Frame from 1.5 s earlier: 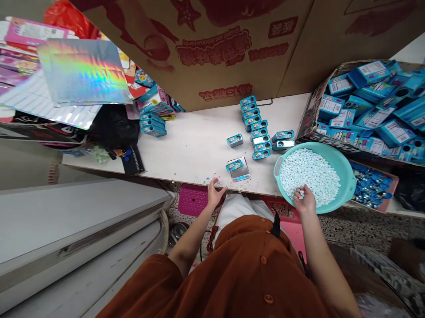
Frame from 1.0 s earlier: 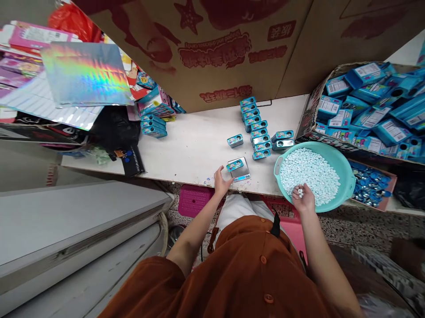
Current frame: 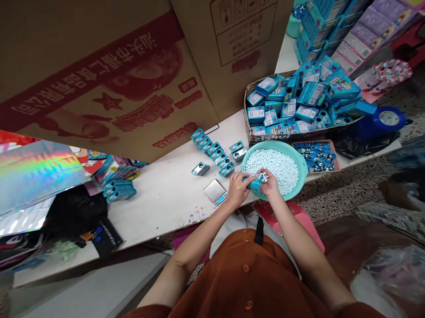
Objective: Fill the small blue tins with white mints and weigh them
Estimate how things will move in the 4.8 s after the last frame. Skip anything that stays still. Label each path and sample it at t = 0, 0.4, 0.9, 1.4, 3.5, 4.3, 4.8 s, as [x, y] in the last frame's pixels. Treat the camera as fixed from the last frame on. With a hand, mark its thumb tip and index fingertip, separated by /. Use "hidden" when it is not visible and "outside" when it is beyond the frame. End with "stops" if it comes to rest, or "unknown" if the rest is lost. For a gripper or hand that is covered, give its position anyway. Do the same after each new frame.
small blue tin: [254, 184] [225, 186] [210, 192] [211, 192] [259, 178] [213, 190] [209, 191]
handful of white mints: [264, 178] [267, 182] [268, 185] [273, 186] hidden [273, 181] hidden
left hand: [248, 187]/[256, 178] [227, 191]/[219, 184] [212, 196]/[206, 191] [207, 217]/[195, 211] [252, 179]/[263, 172] [218, 193]/[210, 188] [212, 194]/[206, 189]
right hand: [264, 170]/[263, 168] [267, 172]/[268, 176] [268, 174]/[270, 181] [273, 177]/[273, 182] unknown

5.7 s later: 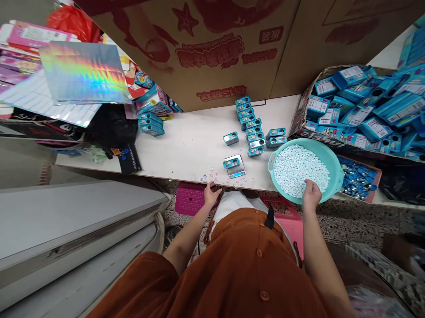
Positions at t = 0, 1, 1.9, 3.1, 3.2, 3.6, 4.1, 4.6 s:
small blue tin: [230, 138] [230, 138] [230, 138] [230, 138] [230, 138] [230, 138] [232, 137] [198, 157]
left hand: [221, 189]/[214, 182] [217, 190]/[212, 185] [196, 185]/[192, 180] [191, 178]/[189, 174] [197, 168]/[195, 163] [224, 139]/[221, 129] [233, 142]/[232, 135] [200, 160]/[198, 155]
right hand: [310, 182]/[306, 181] [291, 179]/[291, 179] [273, 165]/[275, 166] [268, 167]/[271, 168] [283, 171]/[288, 170] [283, 173]/[291, 170] [284, 174]/[292, 171] [236, 171]/[233, 158]

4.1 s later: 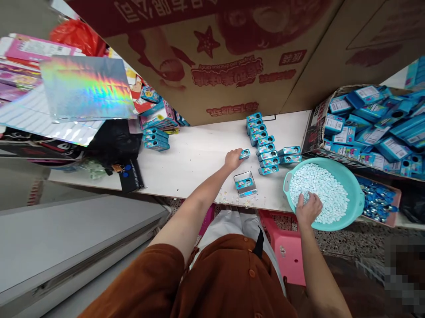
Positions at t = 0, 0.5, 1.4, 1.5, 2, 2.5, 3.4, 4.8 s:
small blue tin: [244, 183] [244, 183] [152, 151] stops
small blue tin: [244, 154] [209, 176] [181, 214] [180, 215] [216, 199] [245, 183] [246, 182] [326, 200]
left hand: [244, 159]/[243, 152] [211, 180]/[208, 174] [182, 218]/[180, 211] [182, 217]/[179, 210] [214, 204]/[216, 195] [246, 189]/[245, 178] [237, 205]/[227, 195] [321, 199]/[328, 199]
right hand: [302, 196]/[309, 191] [251, 192]/[248, 178] [154, 154]/[147, 149] [156, 154]/[148, 150] [249, 182]/[251, 177] [315, 220]/[319, 215] [318, 201]/[319, 196] [322, 189]/[319, 185]

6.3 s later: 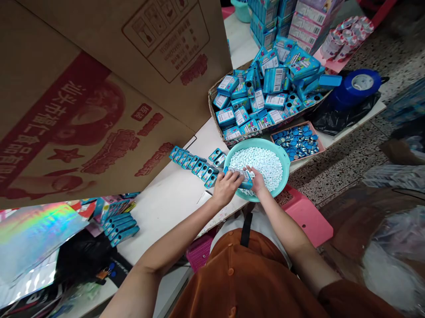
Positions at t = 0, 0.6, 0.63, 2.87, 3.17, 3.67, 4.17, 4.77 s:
small blue tin: [244, 180] [242, 180] [241, 182] [234, 186] [204, 204] [197, 207] [202, 205] [202, 205]
left hand: [238, 183]/[244, 179] [235, 184]/[242, 179] [235, 184]/[242, 179] [232, 188]/[232, 181] [210, 206]/[201, 201] [203, 209]/[196, 207] [210, 227]/[198, 223] [214, 240]/[205, 238]

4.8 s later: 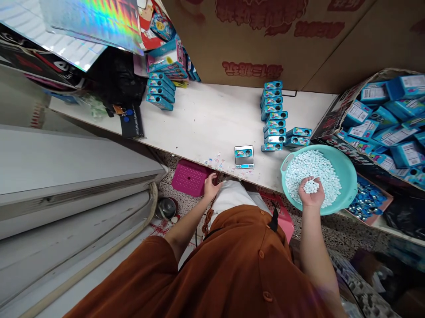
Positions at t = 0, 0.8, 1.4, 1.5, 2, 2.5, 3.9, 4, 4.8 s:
handful of white mints: [311, 186] [312, 191] [315, 188] [315, 186] [274, 160] [256, 150] [260, 152] [262, 152] [256, 151]
left hand: [222, 183]/[216, 174] [222, 181]/[218, 174] [221, 178]/[218, 174] [221, 178]/[219, 174] [227, 164]/[226, 160] [236, 160]/[234, 148] [223, 162]/[223, 155] stops
right hand: [319, 182]/[318, 179] [322, 182]/[311, 177] [322, 183]/[318, 179] [320, 179]/[318, 180] [279, 149]/[279, 154] [269, 143]/[261, 149] [275, 146]/[266, 152] [277, 147]/[268, 153] [271, 143]/[263, 151]

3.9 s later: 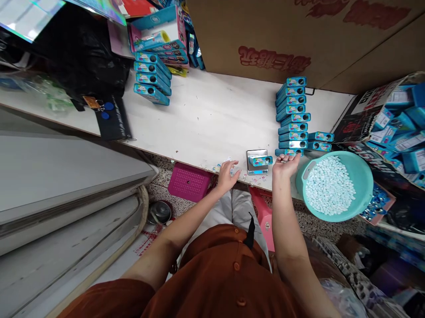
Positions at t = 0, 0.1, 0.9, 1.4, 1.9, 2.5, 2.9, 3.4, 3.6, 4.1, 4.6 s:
small blue tin: [262, 161] [262, 161] [262, 161] [262, 161] [262, 161] [262, 161] [262, 161] [262, 161] [262, 161] [262, 161] [307, 177]
handful of white mints: [284, 160] [286, 160] [280, 160] [276, 158] [274, 158] [277, 159] [298, 171] [306, 177] [306, 175] [314, 179] hidden
left hand: [240, 171]/[239, 163] [240, 170]/[239, 163] [240, 171]/[240, 166] [237, 170]/[236, 164] [234, 169]/[233, 163] [234, 168]/[232, 162] [234, 169]/[234, 163] [243, 171]/[242, 165] [244, 170]/[243, 165] [256, 170]/[251, 156] [301, 179]/[309, 169]
right hand: [303, 154]/[292, 161] [305, 155]/[295, 162] [300, 152]/[288, 160] [296, 150]/[283, 157] [294, 150]/[280, 157] [296, 152]/[283, 159] [317, 166]/[304, 172] [324, 173]/[312, 178] [322, 170]/[311, 175] [321, 174]/[315, 174] [337, 184]/[328, 180]

